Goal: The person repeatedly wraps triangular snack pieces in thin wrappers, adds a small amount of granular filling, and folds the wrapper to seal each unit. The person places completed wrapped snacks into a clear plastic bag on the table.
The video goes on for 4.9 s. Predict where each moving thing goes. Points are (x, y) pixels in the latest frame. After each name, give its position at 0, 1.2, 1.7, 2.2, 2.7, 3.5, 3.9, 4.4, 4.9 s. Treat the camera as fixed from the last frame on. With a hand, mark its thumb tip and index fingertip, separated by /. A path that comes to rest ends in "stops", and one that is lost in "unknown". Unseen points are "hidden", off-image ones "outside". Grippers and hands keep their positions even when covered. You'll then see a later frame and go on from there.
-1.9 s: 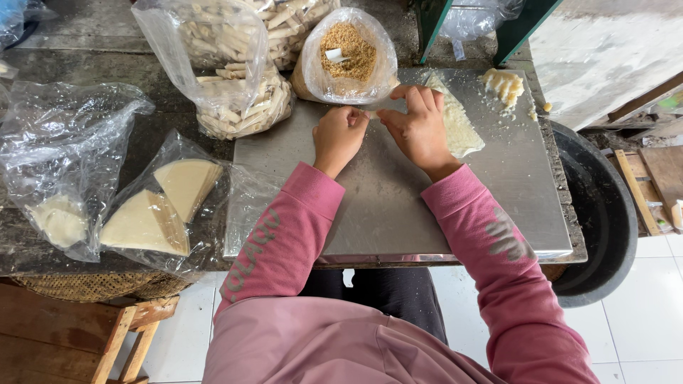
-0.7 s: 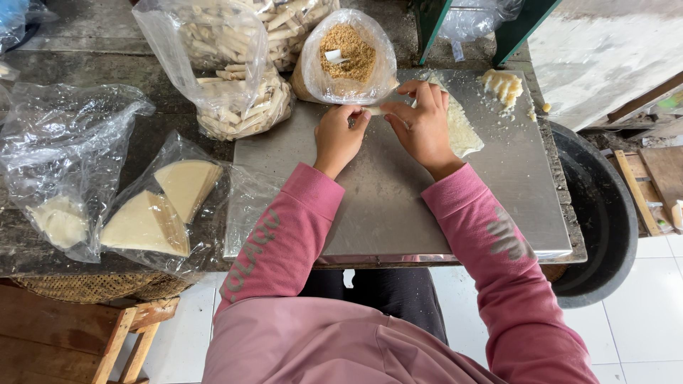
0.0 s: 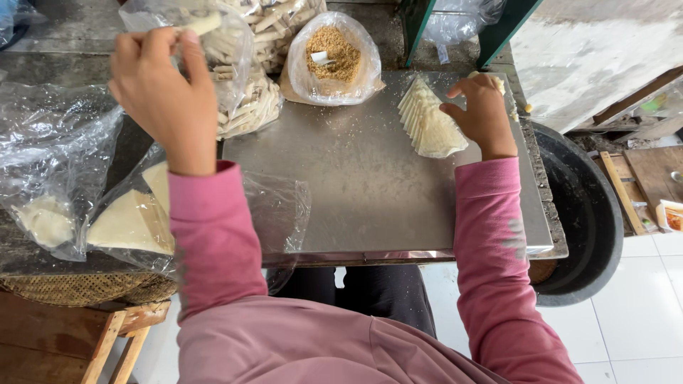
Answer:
triangular pastry wrapper: (441, 137) (443, 137) (464, 92) (388, 136) (385, 146) (374, 146) (373, 146) (368, 148) (374, 149)
small white scoop: (320, 58) (320, 58) (320, 58) (320, 58) (320, 58) (326, 55) (348, 49) (339, 59) (349, 52)
left hand: (189, 35)/(181, 41) (433, 148)/(432, 145) (432, 149)/(432, 146) (371, 126)/(366, 143) (376, 159)/(361, 150) (363, 148)/(361, 141) stops
right hand: (442, 110)/(452, 95) (445, 144)/(446, 140) (480, 81)/(480, 79) (396, 147)/(391, 143) (378, 77)/(377, 72) (325, 47)/(326, 40) (349, 35)/(341, 32) (339, 53)/(342, 49) (343, 39)/(348, 36)

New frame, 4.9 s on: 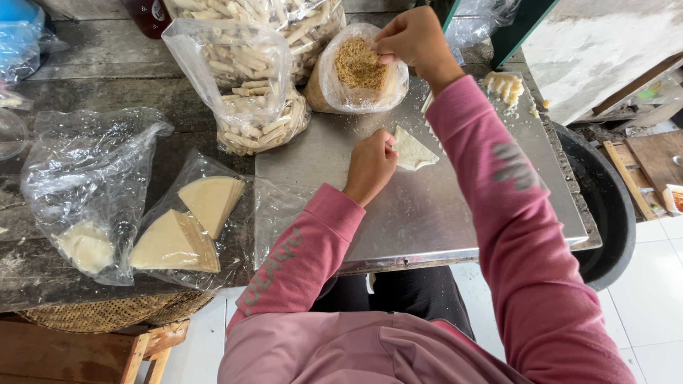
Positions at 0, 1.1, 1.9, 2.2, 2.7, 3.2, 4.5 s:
small white scoop: (378, 57) (404, 156) (404, 147) (403, 154) (417, 157) (362, 68) (362, 68)
right hand: (375, 44)/(380, 41) (411, 149)/(409, 143) (411, 140)/(407, 136) (414, 150)/(406, 146) (424, 154)/(418, 150) (389, 43)/(394, 41) (440, 155)/(439, 150)

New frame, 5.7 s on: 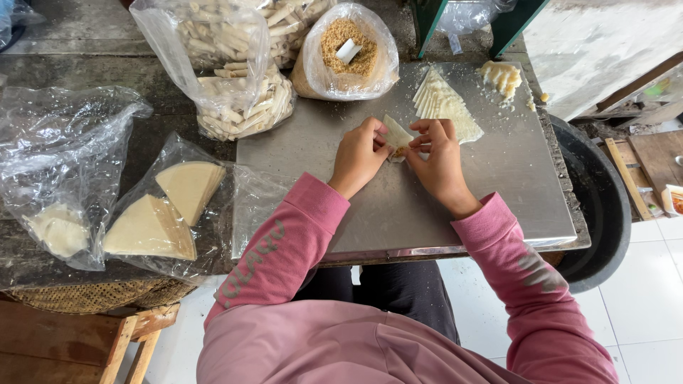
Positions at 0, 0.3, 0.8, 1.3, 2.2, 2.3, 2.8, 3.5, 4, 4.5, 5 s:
left hand: (392, 146)/(384, 132) (391, 146)/(384, 132) (388, 157)/(387, 143) (389, 146)/(388, 145) (394, 145)/(388, 144) (394, 145)/(385, 139) (391, 152)/(385, 149) (389, 139)/(384, 140) stops
right hand: (406, 150)/(414, 128) (407, 151)/(405, 133) (404, 157)/(395, 148) (397, 165)/(398, 152) (395, 147)/(397, 145) (395, 147)/(397, 142) (398, 147)/(399, 142) (397, 137)/(401, 137) (396, 141)/(404, 139) (398, 141)/(402, 136) (399, 141)/(402, 134)

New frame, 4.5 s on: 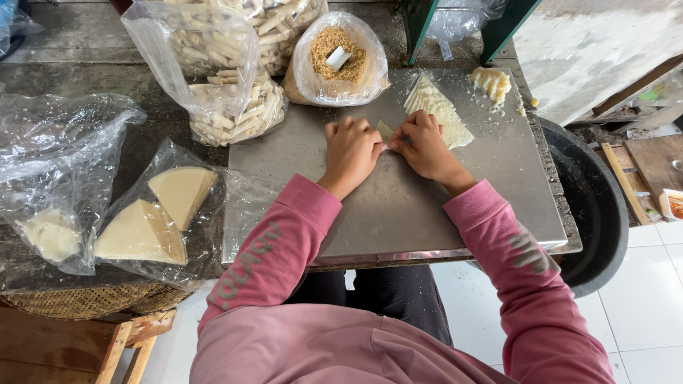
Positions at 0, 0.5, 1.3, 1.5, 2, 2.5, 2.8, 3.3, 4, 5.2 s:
triangular pastry wrapper: (385, 137) (384, 135) (382, 136) (381, 139) (379, 139) (378, 127) (379, 126) (376, 120) (372, 118) (368, 108)
left hand: (385, 146)/(378, 144) (383, 147)/(378, 143) (378, 140)/(374, 140) (380, 141)/(376, 137) (374, 134)/(368, 131) (365, 130)/(366, 129) (368, 129)/(366, 125) (367, 124)/(364, 120) (365, 119)/(361, 119) (360, 110)/(355, 110)
right hand: (390, 146)/(394, 141) (390, 146)/(393, 139) (387, 140)/(391, 134) (387, 144)/(389, 136) (385, 137)/(389, 129) (384, 110)/(387, 104) (376, 133)/(378, 122) (382, 133)/(382, 108) (384, 124)/(382, 118) (397, 109)/(402, 102)

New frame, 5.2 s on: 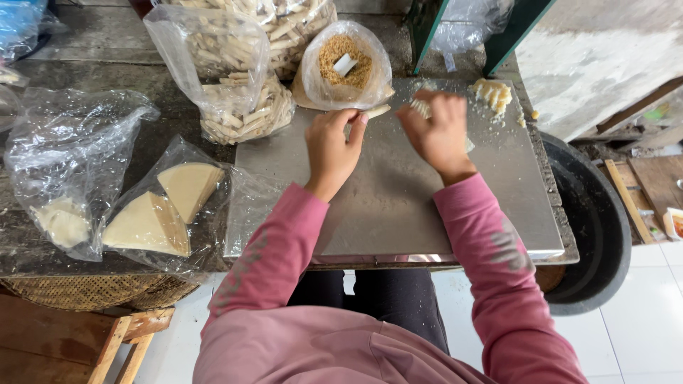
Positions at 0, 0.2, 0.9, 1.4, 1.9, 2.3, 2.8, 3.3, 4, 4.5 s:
triangular pastry wrapper: (375, 112) (286, 56) hidden hidden hidden hidden hidden hidden hidden hidden
triangular pastry wrapper: hidden (444, 136) (444, 136) (458, 128) (482, 98) (390, 139) (388, 153) (379, 153) stops
small white scoop: (345, 65) (345, 65) (345, 65) (345, 65) (345, 65) (345, 65) (345, 65) (341, 65) (347, 43) (338, 57)
left hand: (366, 113)/(361, 114) (272, 80)/(267, 74) (390, 141)/(396, 136) (424, 138)/(434, 134) (429, 147)/(432, 143) (369, 133)/(366, 139) (377, 158)/(368, 141) (370, 156)/(368, 141) stops
right hand: (403, 114)/(407, 108) (450, 116)/(454, 104) (448, 149)/(449, 139) (445, 155)/(448, 134) (481, 94)/(481, 93) (393, 153)/(386, 149) (393, 78)/(392, 71) (344, 66)/(339, 53) (352, 29)/(349, 23) (343, 44)/(345, 41)

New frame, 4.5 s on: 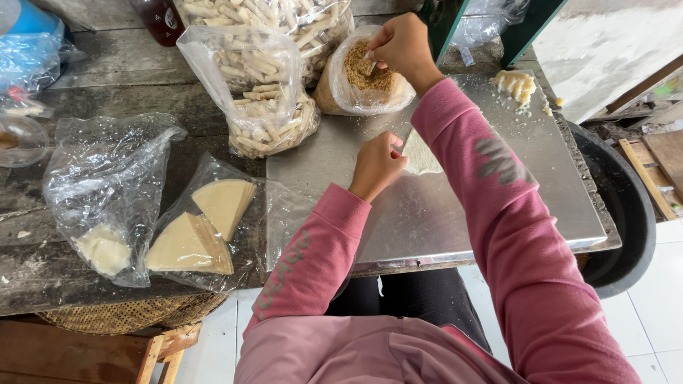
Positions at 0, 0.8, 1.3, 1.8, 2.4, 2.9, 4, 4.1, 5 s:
small white scoop: (367, 65) (421, 158) (427, 156) (443, 133) (378, 72) stops
left hand: (406, 157)/(398, 144) (403, 163)/(399, 148) (403, 163)/(401, 148) (408, 154)/(401, 146) (416, 160)/(410, 145) (419, 163)/(414, 161) (417, 177)/(415, 165) (417, 177)/(415, 165) (418, 162)/(411, 161)
right hand: (372, 52)/(374, 49) (425, 149)/(425, 146) (430, 153)/(428, 148) (450, 126)/(450, 124) (422, 83)/(428, 79) (447, 165)/(450, 162) (433, 166)/(434, 156) (432, 168)/(433, 157) (421, 160)/(419, 157)

